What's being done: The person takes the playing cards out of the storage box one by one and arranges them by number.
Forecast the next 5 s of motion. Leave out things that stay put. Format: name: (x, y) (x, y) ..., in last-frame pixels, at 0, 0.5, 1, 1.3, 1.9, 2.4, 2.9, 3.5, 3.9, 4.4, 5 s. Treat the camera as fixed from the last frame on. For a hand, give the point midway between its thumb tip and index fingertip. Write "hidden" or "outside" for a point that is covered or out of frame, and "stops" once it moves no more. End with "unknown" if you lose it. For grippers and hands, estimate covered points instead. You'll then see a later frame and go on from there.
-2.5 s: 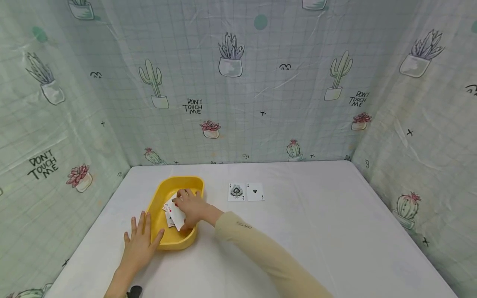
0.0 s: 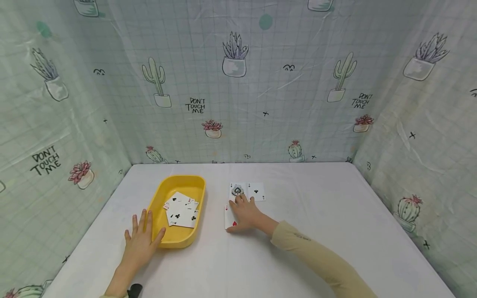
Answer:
right hand: (226, 217) (230, 216) (230, 215) (230, 215) (222, 210) (204, 203) (187, 206) (177, 213) (175, 216) (176, 220) (177, 221)

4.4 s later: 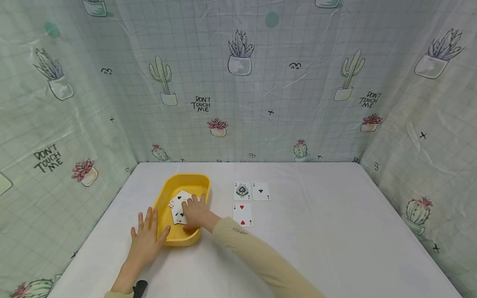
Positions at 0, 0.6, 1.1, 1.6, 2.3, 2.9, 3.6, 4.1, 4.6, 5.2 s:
two of clubs card: (183, 216) (184, 217) (184, 217) (184, 217) (184, 218) (179, 204) (198, 196) (223, 200) (245, 205) (264, 210)
right hand: (181, 218) (182, 219) (182, 218) (182, 218) (183, 220) (177, 207) (194, 193) (218, 199) (241, 203) (260, 208)

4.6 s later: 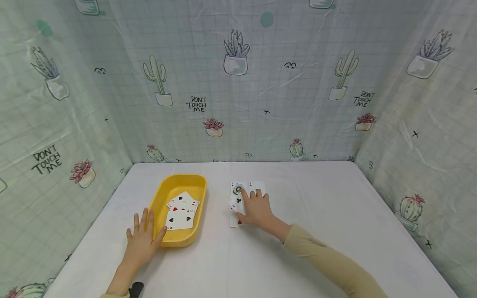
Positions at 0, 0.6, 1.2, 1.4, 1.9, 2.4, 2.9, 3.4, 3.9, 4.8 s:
two of clubs card: (242, 204) (261, 209) stops
right hand: (238, 202) (257, 207) (257, 216) (258, 216) (254, 216) (251, 213) (239, 211) (212, 209) (190, 212) (175, 219)

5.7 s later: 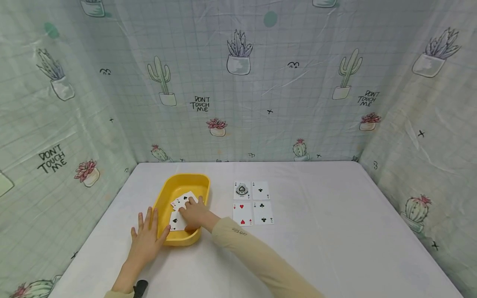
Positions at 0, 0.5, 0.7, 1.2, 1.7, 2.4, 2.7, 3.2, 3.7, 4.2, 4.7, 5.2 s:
two of spades card: (180, 220) (181, 222) (180, 222) (181, 221) (183, 206) (219, 192) (244, 194) (268, 197) (284, 205) (285, 209) stops
right hand: (180, 221) (180, 217) (180, 216) (179, 214) (183, 202) (222, 188) (248, 191) (273, 195) (290, 201) (291, 202) (284, 210) (284, 213)

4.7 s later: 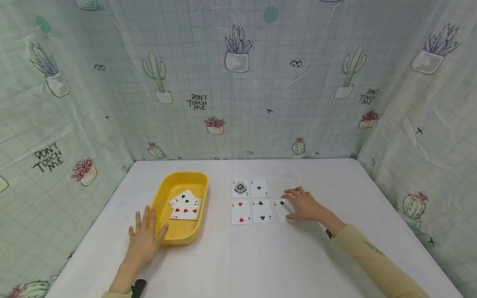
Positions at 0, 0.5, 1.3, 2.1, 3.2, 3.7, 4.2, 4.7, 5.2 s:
right hand: (283, 208) (283, 211) (279, 209) (244, 203) (186, 208) (182, 214) (185, 221) (176, 221) (176, 223)

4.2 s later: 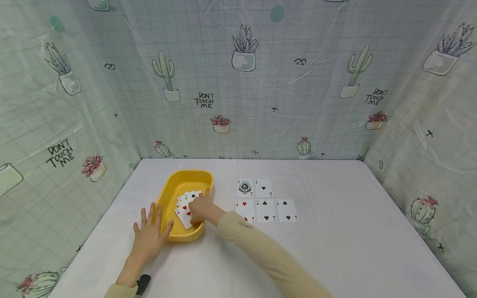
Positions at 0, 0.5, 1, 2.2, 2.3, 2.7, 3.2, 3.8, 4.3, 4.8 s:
three of hearts card: (187, 214) (188, 215) (188, 216) (190, 201) (191, 201) (203, 204) (221, 216) (240, 231) (245, 238) (245, 241)
right hand: (189, 219) (181, 218) (181, 220) (184, 202) (185, 202) (197, 206) (214, 216) (233, 233) (237, 241) (237, 243)

